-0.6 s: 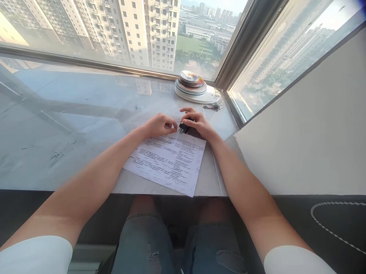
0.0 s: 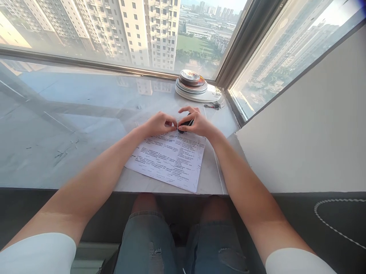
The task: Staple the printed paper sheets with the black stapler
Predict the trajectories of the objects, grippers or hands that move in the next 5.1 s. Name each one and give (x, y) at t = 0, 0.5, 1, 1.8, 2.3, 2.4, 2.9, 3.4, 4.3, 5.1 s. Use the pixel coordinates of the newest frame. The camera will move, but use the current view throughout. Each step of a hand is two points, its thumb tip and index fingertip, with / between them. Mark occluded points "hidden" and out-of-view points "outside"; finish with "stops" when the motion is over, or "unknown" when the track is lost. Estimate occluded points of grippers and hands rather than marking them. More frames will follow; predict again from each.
black stapler: (186, 124) (199, 106) (178, 124) (180, 127) (184, 116) (182, 114) (181, 113) (178, 130) stops
printed paper sheets: (168, 158) (170, 148) (170, 145) stops
small strip of staples: hidden hidden hidden hidden hidden hidden hidden (166, 107) (205, 112) (204, 112)
left hand: (176, 130)/(176, 131) (173, 125)/(173, 126) (165, 113)/(169, 115) (156, 91)/(163, 107) (152, 89)/(162, 98) (158, 92)/(168, 103) (169, 109)/(170, 110) (167, 105)/(163, 103) (145, 109)/(144, 106) (145, 110)/(145, 108)
right hand: (177, 130)/(178, 128) (197, 105)/(200, 105) (172, 127)/(179, 124) (187, 109)/(188, 120) (186, 117)/(178, 111) (187, 114)/(175, 109) (179, 117)/(170, 112) (175, 135)/(177, 131) (207, 113)/(204, 112) (176, 132)/(171, 124)

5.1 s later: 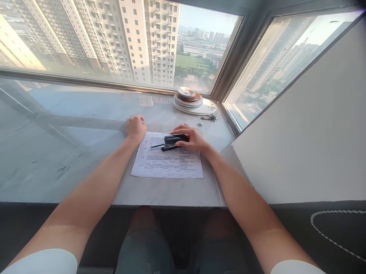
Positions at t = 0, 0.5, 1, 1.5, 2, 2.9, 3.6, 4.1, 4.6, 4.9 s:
black stapler: (176, 142) (180, 135) (180, 133) (181, 133) (180, 132) (180, 132) (180, 133) (181, 132) (178, 134) (175, 137)
small strip of staples: hidden (149, 117) (160, 120) (162, 122) (167, 127) (167, 133) hidden hidden hidden hidden
left hand: (145, 123)/(146, 121) (150, 116)/(152, 116) (162, 121)/(165, 121) (167, 122)/(166, 121) (170, 129)/(170, 127) (170, 137)/(169, 134) (170, 137)/(170, 134) (164, 138)/(165, 133) (167, 139)/(168, 130) (169, 143)/(170, 131)
right hand: (174, 144)/(170, 136) (176, 138)/(176, 132) (177, 136)/(177, 129) (177, 136)/(177, 130) (177, 136)/(177, 129) (177, 136)/(177, 130) (177, 137)/(177, 130) (179, 135)/(179, 129) (176, 138)/(176, 131) (172, 141)/(171, 134)

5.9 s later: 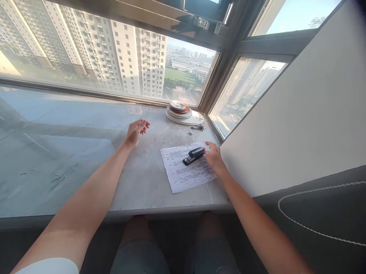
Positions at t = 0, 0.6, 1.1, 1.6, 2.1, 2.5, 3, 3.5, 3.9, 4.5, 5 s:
black stapler: (194, 155) (178, 153) (142, 152) (170, 152) (168, 154) (182, 131) (177, 136) (176, 139) stops
printed paper sheets: (189, 167) (175, 166) (143, 170) (164, 166) (166, 168) (166, 166) (164, 169) (164, 170) stops
left hand: (147, 120)/(150, 126) (127, 112)/(129, 122) (118, 112)/(114, 126) (161, 139)/(160, 139) (163, 147)/(164, 145) (164, 146)/(165, 145) (165, 147)/(166, 147) stops
right hand: (206, 152)/(203, 143) (180, 137)/(176, 134) (153, 136)/(148, 126) (183, 147)/(183, 136) (168, 153)/(162, 149) (184, 132)/(179, 124) (181, 135)/(174, 129) (178, 138)/(172, 133) (177, 140)/(171, 135) stops

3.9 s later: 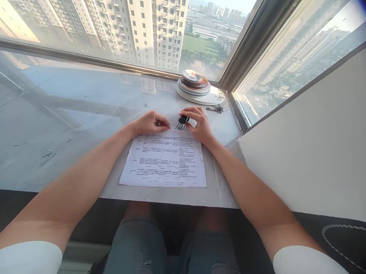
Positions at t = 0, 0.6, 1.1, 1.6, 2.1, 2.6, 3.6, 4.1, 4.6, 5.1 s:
black stapler: (183, 121) (183, 122) (182, 121) (181, 122) (181, 121) (181, 121) (181, 120) (183, 121) (186, 114) (173, 125)
printed paper sheets: (165, 157) (164, 158) (163, 159) (163, 159) (163, 159) (163, 159) (163, 159) (164, 158) (168, 154) (174, 155)
left hand: (168, 130)/(170, 129) (168, 130)/(171, 130) (169, 130)/(171, 130) (168, 130)/(171, 130) (168, 130)/(171, 130) (169, 131)/(171, 130) (168, 131)/(170, 130) (168, 130)/(171, 130) (166, 129)/(169, 126) (163, 112)/(168, 116)
right hand: (185, 121)/(177, 115) (184, 125)/(177, 118) (182, 123)/(178, 114) (179, 127)/(177, 115) (179, 128)/(177, 116) (178, 128)/(176, 117) (175, 133)/(174, 122) (179, 127)/(179, 117) (187, 117)/(189, 111) (171, 127)/(177, 125)

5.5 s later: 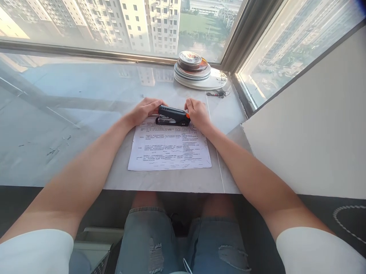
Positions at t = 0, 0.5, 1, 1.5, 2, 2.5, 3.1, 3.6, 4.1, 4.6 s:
black stapler: (173, 116) (172, 116) (171, 116) (171, 117) (170, 115) (177, 104) (171, 123) stops
small strip of staples: hidden hidden hidden hidden hidden hidden (163, 106) (164, 108) (200, 98) (207, 98)
left hand: (164, 101)/(168, 111) (163, 101)/(168, 110) (164, 102)/(169, 112) (163, 103)/(170, 112) (161, 98)/(167, 107) (156, 91)/(166, 104) (164, 105)/(162, 97) (166, 108)/(163, 99) (134, 83)/(137, 87) (145, 102)/(148, 99)
right hand: (184, 96)/(183, 109) (184, 96)/(183, 110) (181, 101)/(183, 114) (180, 103)/(183, 114) (170, 123)/(167, 112) (173, 111)/(165, 106) (167, 125)/(168, 120) (170, 113)/(163, 114) (200, 95)/(198, 99) (206, 101)/(208, 95)

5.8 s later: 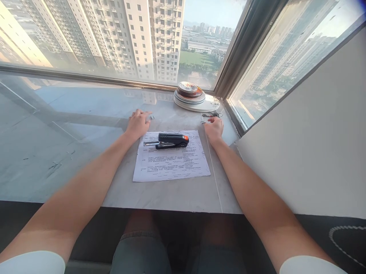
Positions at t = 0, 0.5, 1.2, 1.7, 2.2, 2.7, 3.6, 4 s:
black stapler: (172, 140) (172, 140) (172, 140) (180, 128) stops
small strip of staples: (152, 117) (149, 118) (152, 115) (157, 117) (165, 126) (162, 120) (169, 128) (169, 129)
left hand: (149, 121)/(152, 114) (148, 121)/(153, 117) (150, 115)/(155, 116) (159, 119)/(159, 117) (169, 126)/(166, 126) (165, 120)/(165, 120) (169, 132)/(169, 129) (169, 131)/(169, 128)
right hand: (207, 125)/(207, 120) (205, 125)/(202, 121) (186, 120)/(183, 118) (177, 133)/(177, 126) (179, 132)/(179, 124) stops

